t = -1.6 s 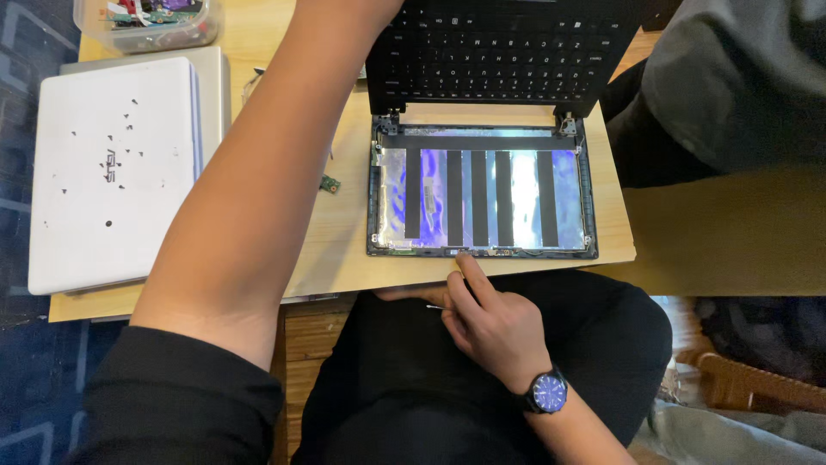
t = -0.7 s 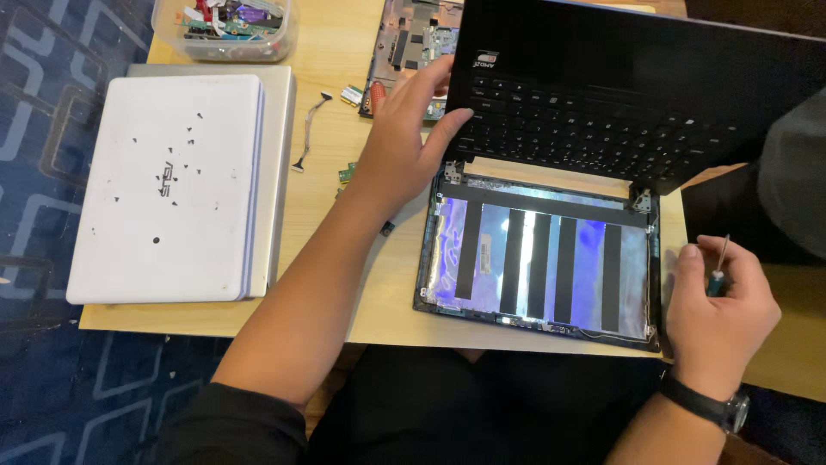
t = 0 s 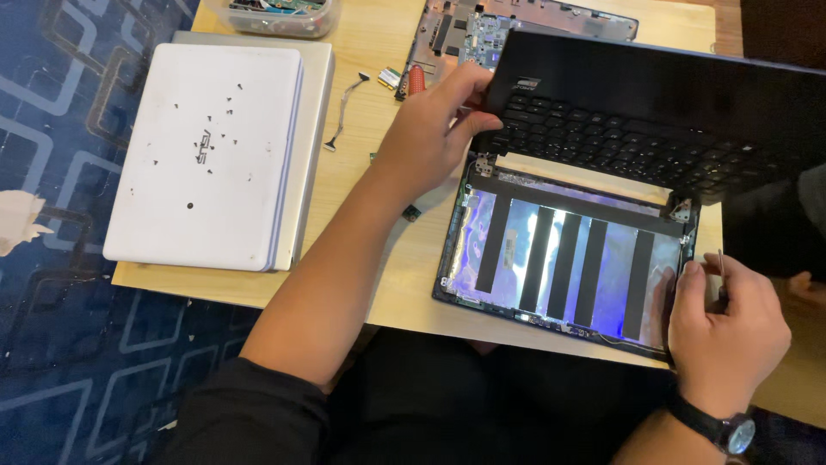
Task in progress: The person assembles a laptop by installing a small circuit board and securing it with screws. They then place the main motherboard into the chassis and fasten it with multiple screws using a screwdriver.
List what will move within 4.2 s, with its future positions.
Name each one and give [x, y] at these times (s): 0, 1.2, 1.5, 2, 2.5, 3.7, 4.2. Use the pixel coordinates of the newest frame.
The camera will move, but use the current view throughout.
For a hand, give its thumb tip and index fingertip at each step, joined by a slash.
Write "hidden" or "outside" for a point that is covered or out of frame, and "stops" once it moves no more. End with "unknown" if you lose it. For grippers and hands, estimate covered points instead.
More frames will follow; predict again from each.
black laptop chassis with keyboard and lid: [594, 181] [612, 247] [590, 256] [582, 261] [573, 257] stops
teal screwdriver with red cap: [718, 291] hidden hidden [758, 321] [753, 307] [729, 311] [725, 314]
left hand: [496, 118]/[496, 97] [436, 199]/[456, 206] [431, 208]/[464, 228] [431, 226]/[450, 233] [434, 228]/[453, 234] [546, 212]/[554, 197] [544, 205]/[556, 200]
right hand: [700, 267]/[711, 260] [807, 303]/[800, 294] [809, 298]/[806, 291] [771, 313]/[763, 264] [677, 306]/[747, 247] [711, 276]/[724, 266] [707, 279]/[721, 268]

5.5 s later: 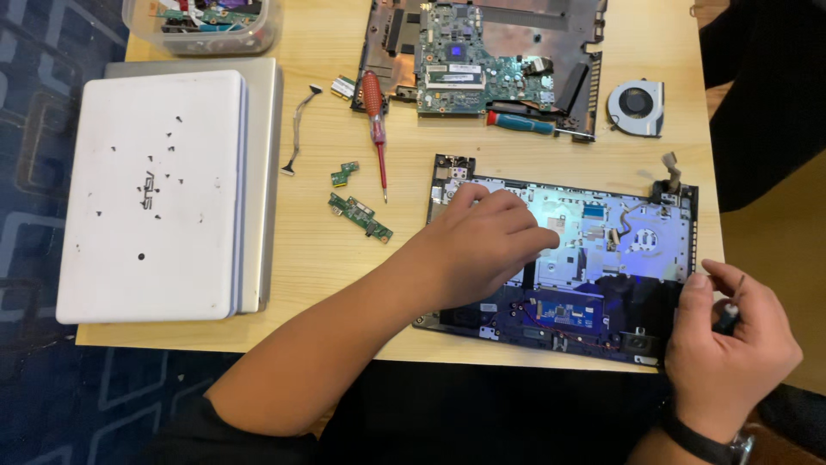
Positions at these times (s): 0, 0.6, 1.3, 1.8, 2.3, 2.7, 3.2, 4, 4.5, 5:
small green circuit board: [345, 173] [347, 172] [404, 148] [435, 138] [453, 165] [449, 165] [451, 171] [448, 173] [452, 177] [454, 176]
left hand: [522, 253]/[546, 242] [350, 176]/[326, 171] [417, 143]/[392, 161] [437, 153]/[441, 135] [452, 171]/[460, 163] [456, 171]/[446, 166] [451, 166]/[444, 166] [439, 171]/[444, 160] [440, 173]/[441, 167] [440, 173]/[438, 173]

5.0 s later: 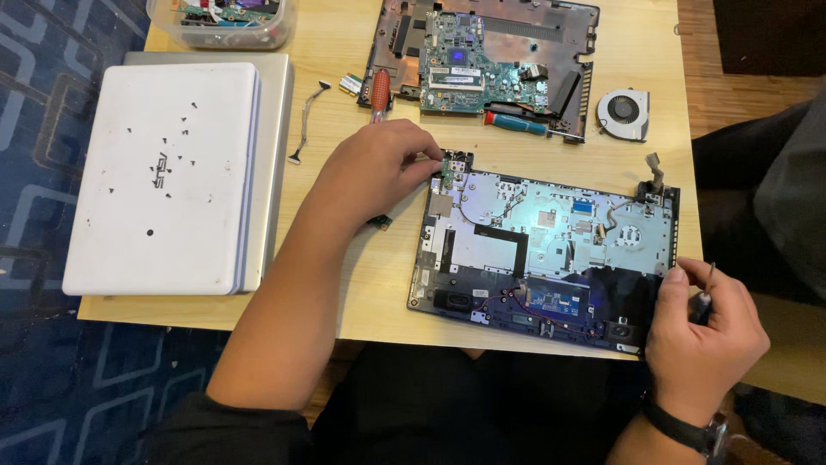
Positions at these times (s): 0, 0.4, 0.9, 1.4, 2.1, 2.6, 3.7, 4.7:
long green circuit board: [379, 221] [379, 221] [360, 211] [440, 227] [443, 218] [444, 214] [440, 208] [440, 206]
left hand: [434, 165]/[432, 166] [360, 126]/[349, 113] [392, 228]/[335, 170] [435, 260]/[448, 189] [441, 258]/[437, 194] [447, 261]/[445, 174] [442, 254]/[435, 178] [444, 245]/[444, 178]

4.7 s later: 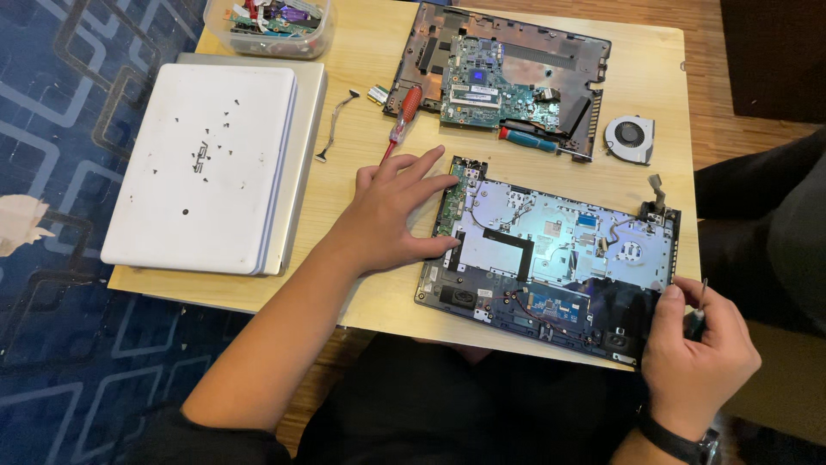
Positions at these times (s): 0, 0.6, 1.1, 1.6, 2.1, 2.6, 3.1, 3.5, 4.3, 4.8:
teal screwdriver with red cap: [694, 320] [695, 320] [695, 320] [695, 320] [675, 294] [483, 177] [502, 171] [532, 151] [531, 157] [524, 162]
small green circuit board: [460, 169] [460, 169] [460, 169] [460, 169] [460, 169] [460, 169] [468, 166] [494, 137] [489, 144] [484, 150]
long green circuit board: [452, 207] [452, 208] [450, 207] [448, 211] [450, 205] [422, 175] [442, 204] [450, 209] [451, 213] [437, 202]
left hand: [452, 246]/[457, 184] [452, 246]/[453, 185] [452, 243]/[457, 193] [447, 244]/[458, 196] [447, 247]/[452, 191] [433, 215]/[408, 159] [444, 245]/[431, 180] [453, 251]/[448, 206] [453, 248]/[454, 196] [440, 236]/[433, 186]
right hand: [679, 290]/[678, 282] [679, 289]/[678, 283] [679, 289]/[678, 283] [680, 290]/[678, 284] [657, 257]/[650, 254] [460, 188]/[452, 156] [464, 184]/[464, 136] [488, 153]/[498, 125] [484, 159]/[494, 133] [478, 161]/[489, 132]

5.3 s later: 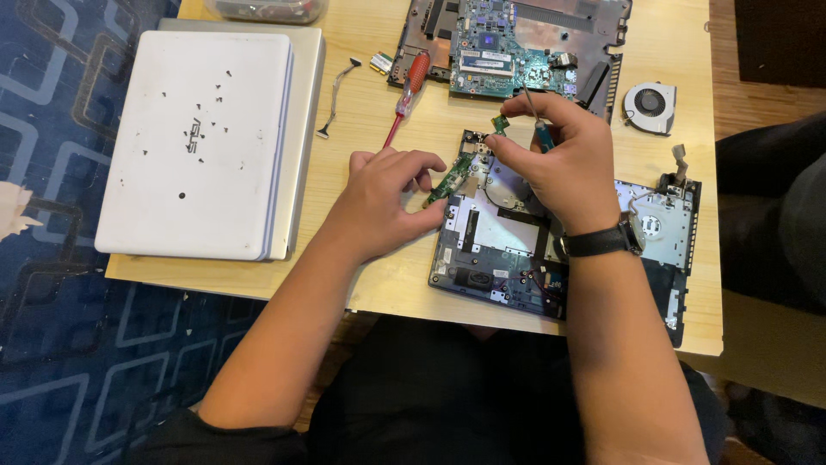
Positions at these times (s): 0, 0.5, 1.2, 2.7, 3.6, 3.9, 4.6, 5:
teal screwdriver with red cap: [543, 136] [543, 136] [535, 139] [525, 144] [505, 157] [500, 157] [497, 167] [489, 166]
small green circuit board: [499, 125] [501, 127] [494, 135] [491, 138] [470, 147] [470, 149] stops
left hand: [448, 206]/[442, 175] [443, 199]/[453, 181] [453, 217]/[458, 193] [456, 218]/[461, 192] [455, 213]/[459, 196] [456, 213]/[458, 194] [454, 213]/[458, 194] [455, 214]/[462, 185]
right hand: [493, 136]/[507, 104] [493, 137]/[509, 105] [489, 146]/[500, 120] [491, 148]/[489, 112] [485, 156]/[468, 134] [485, 166]/[469, 133] [472, 170]/[462, 150] [488, 172]/[461, 151]

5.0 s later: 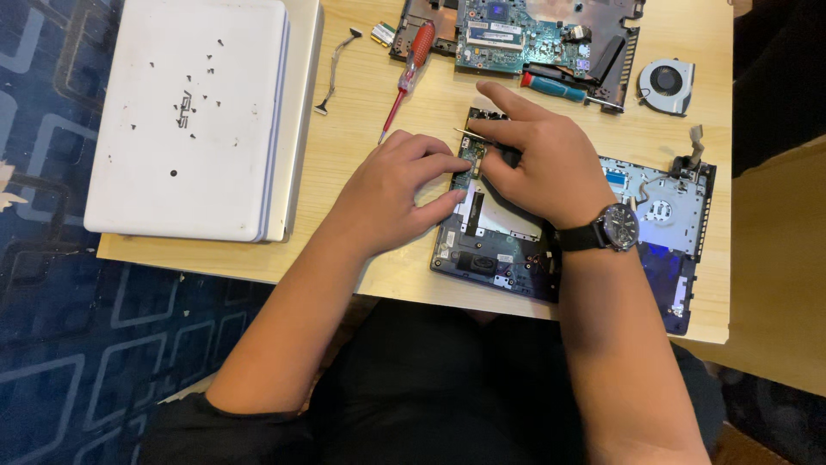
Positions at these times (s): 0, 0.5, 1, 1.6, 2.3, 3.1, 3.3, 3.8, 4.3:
teal screwdriver with red cap: [497, 146] [574, 114] [662, 250] [647, 230] [671, 249] [581, 62] [590, 62] stops
small green circuit board: [472, 130] [452, 134] stops
long green circuit board: [466, 171] [465, 168] [448, 180] stops
left hand: [461, 196]/[468, 165] [463, 199]/[469, 160] [435, 175]/[441, 173] [127, 154]/[126, 132] [208, 129]/[198, 135] [479, 73]/[469, 45] [490, 77]/[473, 47] stops
right hand: [495, 152]/[467, 130] [560, 112]/[531, 80] [657, 229]/[660, 228] [642, 218]/[645, 211] [651, 219]/[671, 206] [584, 46]/[598, 48] [600, 38]/[607, 46] stops

